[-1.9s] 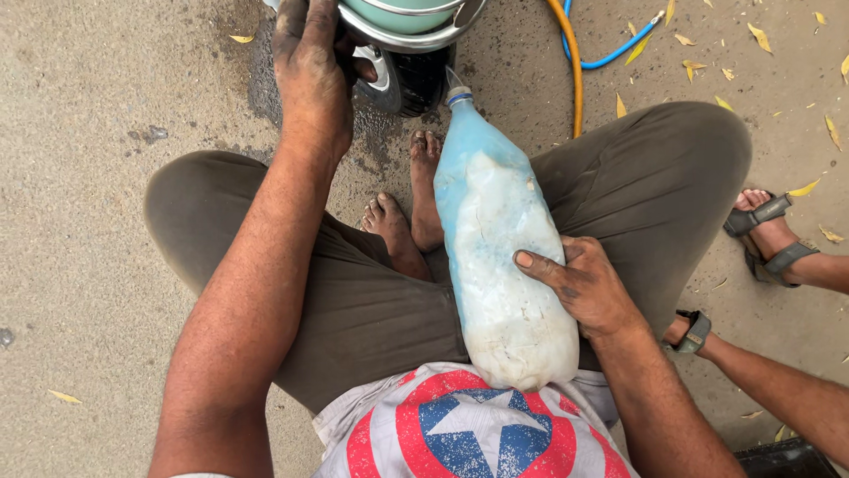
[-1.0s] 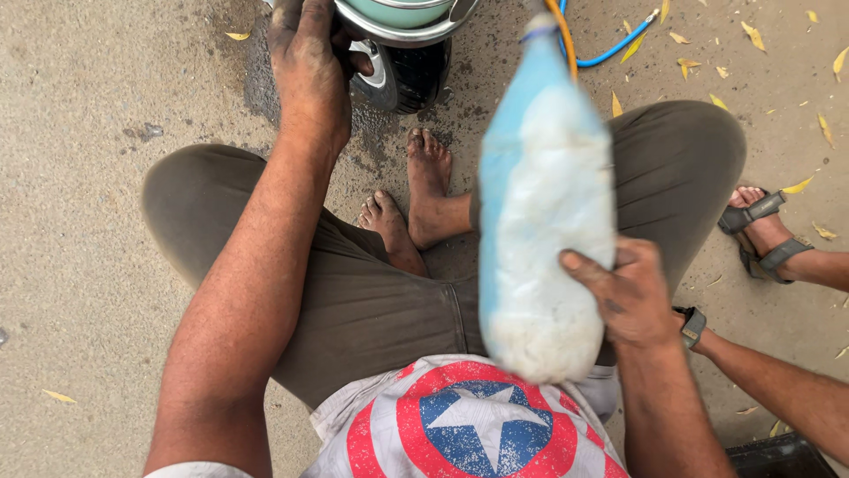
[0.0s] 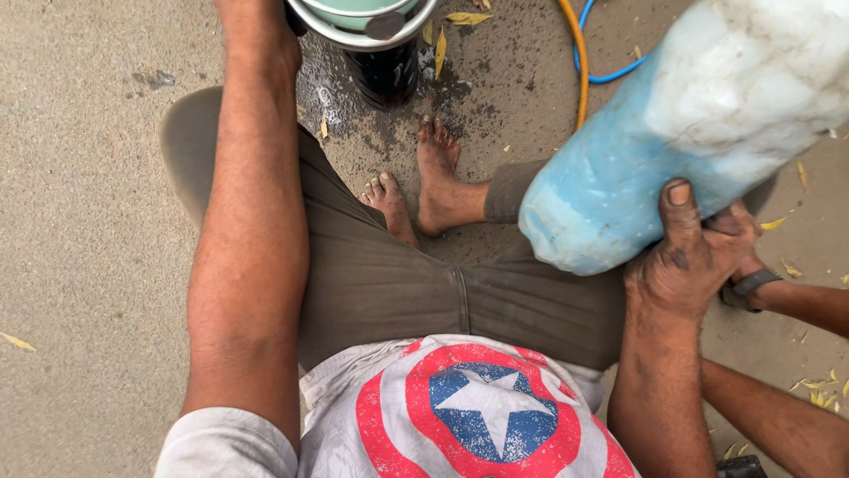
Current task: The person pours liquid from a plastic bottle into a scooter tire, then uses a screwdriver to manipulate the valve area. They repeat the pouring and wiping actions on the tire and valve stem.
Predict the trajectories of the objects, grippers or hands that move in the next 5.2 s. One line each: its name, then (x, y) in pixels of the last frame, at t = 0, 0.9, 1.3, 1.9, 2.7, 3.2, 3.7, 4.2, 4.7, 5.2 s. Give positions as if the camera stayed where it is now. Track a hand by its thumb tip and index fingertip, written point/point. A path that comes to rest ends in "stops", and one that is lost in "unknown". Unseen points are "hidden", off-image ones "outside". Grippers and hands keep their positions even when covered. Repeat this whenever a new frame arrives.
plastic bottle of blue soapy liquid: (696, 133) (664, 83) (684, 114) (641, 170) (564, 270) (562, 263) (558, 254) (560, 253) (717, 174) (669, 108)
left hand: outside (550, 228)/(541, 139) (582, 252)/(553, 159) (353, 82)/(372, 108) (366, 83)/(389, 80) (368, 85)/(395, 88) (346, 80)/(373, 92) (359, 85)/(376, 95) (372, 84)/(389, 101) (521, 115)/(533, 142)
right hand: (661, 191)/(675, 159) (616, 174)/(622, 140) (635, 216)/(647, 147) (652, 233)/(640, 188) (573, 275)/(561, 268) (583, 283)/(567, 268) (586, 284)/(568, 263) (590, 290)/(578, 261) (704, 230)/(750, 182) (604, 193)/(651, 157)

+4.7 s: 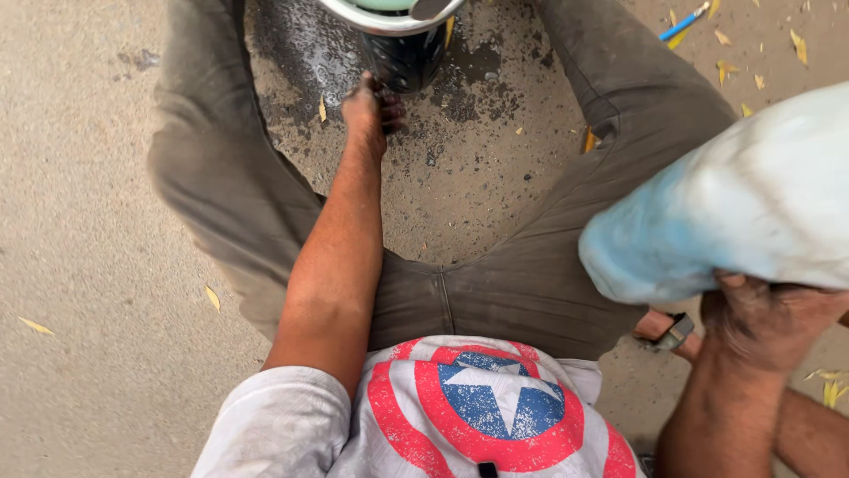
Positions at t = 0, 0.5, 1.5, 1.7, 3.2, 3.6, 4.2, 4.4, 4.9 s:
plastic bottle of blue soapy liquid: (736, 206) (690, 136) (733, 333) (737, 354) (612, 360) stops
left hand: (370, 71)/(389, 88) (527, 120)/(540, 143) (480, 164)/(464, 166) (451, 159)/(437, 161) (436, 114)/(414, 41) (422, 216)/(417, 190) (419, 182)/(410, 158) stops
right hand: (717, 267)/(773, 213) (612, 218)/(665, 179) unknown

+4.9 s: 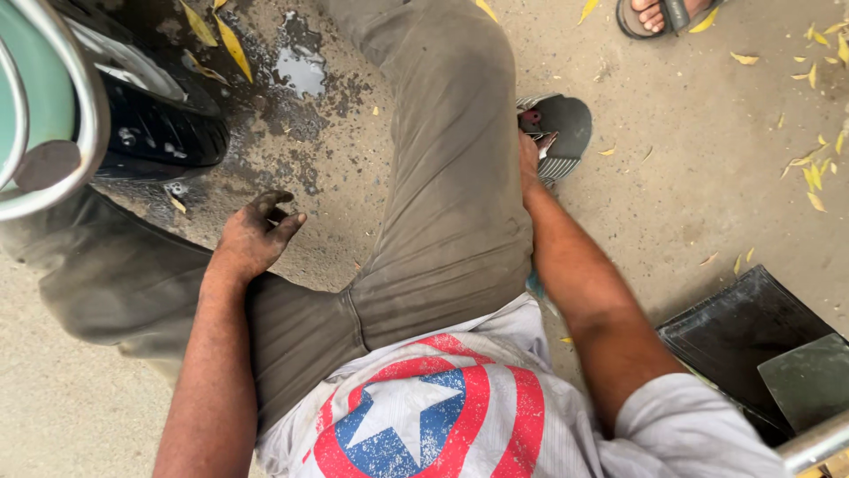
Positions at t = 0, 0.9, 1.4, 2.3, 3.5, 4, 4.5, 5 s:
red and gray T-handle tire plug tool: hidden hidden hidden (600, 129) (281, 217) (265, 223) (276, 221) (305, 253)
pack of brown tire plug strips: hidden hidden hidden hidden hidden hidden (533, 156) (351, 227)
left hand: (302, 219)/(285, 195) (303, 221)/(288, 197) (303, 218)/(286, 195) (319, 223)/(312, 185) (299, 223)/(287, 233) (284, 227)/(273, 231) (293, 229)/(270, 187) (352, 265)/(347, 221)
right hand: (479, 137)/(482, 125) (540, 125)/(536, 125) (510, 160)/(518, 155) (605, 157)/(623, 145) (525, 136)/(522, 129) (502, 147)/(510, 141) (551, 168)/(564, 165) (399, 234)/(413, 208)

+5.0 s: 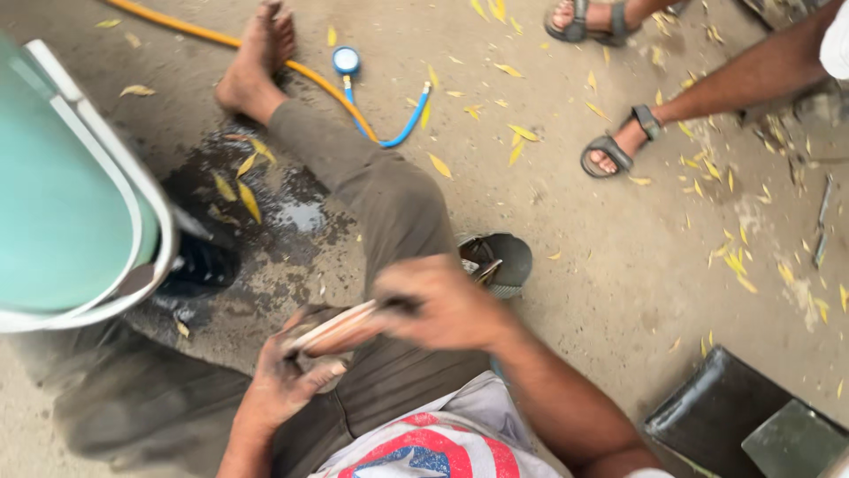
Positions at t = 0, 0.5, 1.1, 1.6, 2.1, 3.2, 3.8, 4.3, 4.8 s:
red and gray T-handle tire plug tool: (299, 358) (302, 354) (321, 244) (309, 327) (300, 319) (298, 329) (263, 360) (269, 353) (287, 368)
pack of brown tire plug strips: (338, 329) (269, 333) (183, 359) (188, 348) (185, 333) (225, 332) (230, 291) (264, 288) (256, 302)
left hand: (339, 366)/(335, 328) (284, 366)/(279, 346) (203, 385)/(177, 367) (172, 360)/(170, 335) (166, 353)/(171, 325) (226, 345)/(213, 321) (224, 311)/(231, 296) (257, 300)/(219, 297) (239, 312)/(216, 305)
right hand: (375, 327)/(385, 306) (298, 305)/(275, 333) (348, 238)/(334, 212) (326, 327)/(317, 301) (299, 336)/(295, 310) (290, 342)/(283, 322) (274, 402)/(262, 390) (275, 417)/(279, 382) (289, 431)/(306, 399)

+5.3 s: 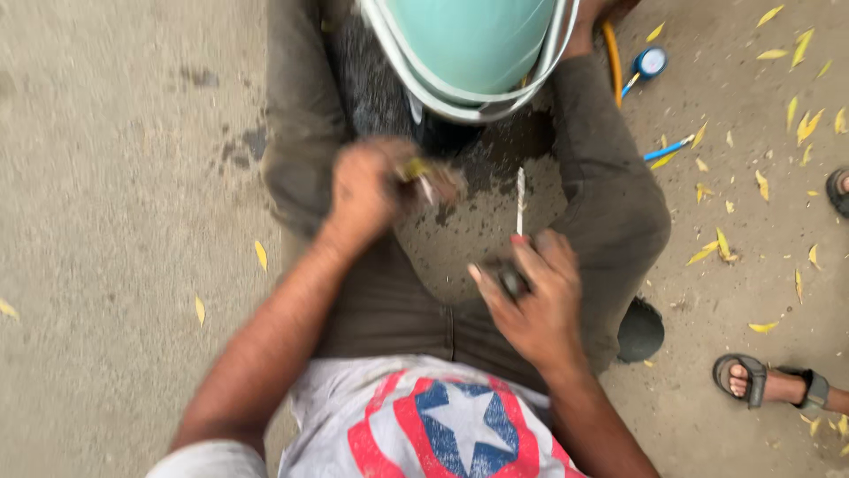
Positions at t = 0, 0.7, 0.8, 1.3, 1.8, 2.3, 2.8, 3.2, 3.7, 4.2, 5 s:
red and gray T-handle tire plug tool: (520, 243) (475, 259) (529, 318) (468, 230) (517, 223) (482, 220) (441, 224) (441, 243) (451, 237) (471, 245) (472, 242)
pack of brown tire plug strips: (427, 178) (409, 224) (308, 144) (628, 370) (666, 247) (666, 247) (666, 247) (666, 247) (673, 246) hidden hidden
single brown tire plug strip: hidden (444, 263) (487, 313) (448, 204) (503, 194) (472, 194) (465, 229) (470, 241) (472, 232) (499, 238) (507, 230)
left hand: (405, 182)/(408, 155) (394, 190)/(395, 176) (295, 130)/(306, 117) (578, 359)/(624, 338) (579, 308)/(566, 286) (485, 220)/(494, 209) (455, 223)/(461, 206) (458, 253)/(462, 246) (470, 243)/(477, 235) (485, 253)/(488, 239) (499, 242)/(498, 235)
right hand: (471, 272)/(496, 257) (456, 290)/(471, 280) (510, 350)/(510, 348) (461, 231)/(463, 226) (509, 221)/(499, 227) (495, 227)/(480, 227) (482, 222)/(477, 248) (487, 227)/(486, 249) (640, 234)/(663, 235) (651, 223)/(663, 238) (516, 246)/(511, 232)

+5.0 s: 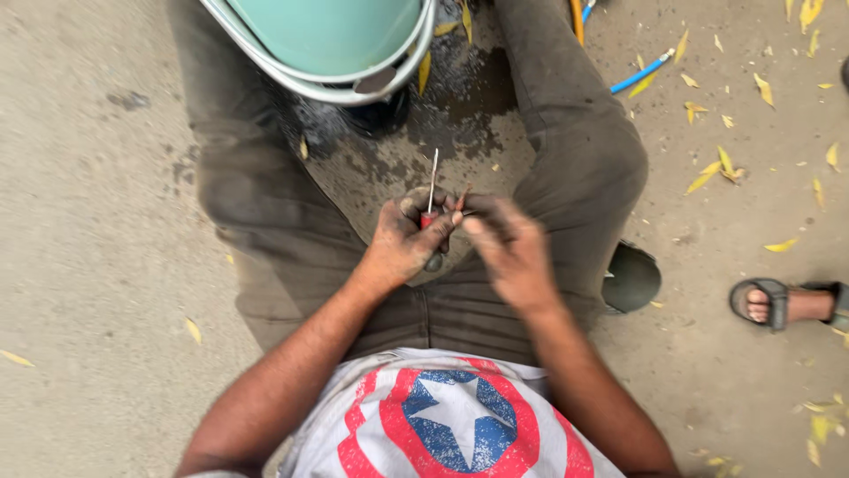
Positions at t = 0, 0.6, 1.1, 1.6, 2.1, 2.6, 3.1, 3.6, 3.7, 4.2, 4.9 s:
red and gray T-handle tire plug tool: (428, 220) (429, 242) (389, 207) (358, 221) (403, 239) (395, 255) (381, 249) (390, 245) (391, 245) (414, 246) (417, 236)
single brown tire plug strip: (459, 203) (459, 207) (492, 187) (486, 187) (460, 190) (449, 202) (463, 207) (420, 220) (419, 219) (438, 219) (439, 220)
left hand: (456, 215)/(455, 208) (462, 252)/(447, 237) (403, 234)/(394, 202) (362, 220)/(364, 174) (412, 251)/(421, 243) (414, 266)/(424, 255) (406, 258)/(413, 248) (409, 253)/(417, 244) (412, 255)/(420, 246) (428, 261)/(431, 253) (424, 249)/(425, 222)
right hand: (466, 220)/(461, 205) (453, 204)/(461, 206) (483, 190)/(482, 195) (482, 189)/(472, 195) (462, 197)/(462, 188) (405, 234)/(436, 177) (437, 215)/(445, 185) (418, 225)/(417, 221) (419, 223)/(417, 219) (438, 224)/(433, 225) (436, 222)/(434, 222)

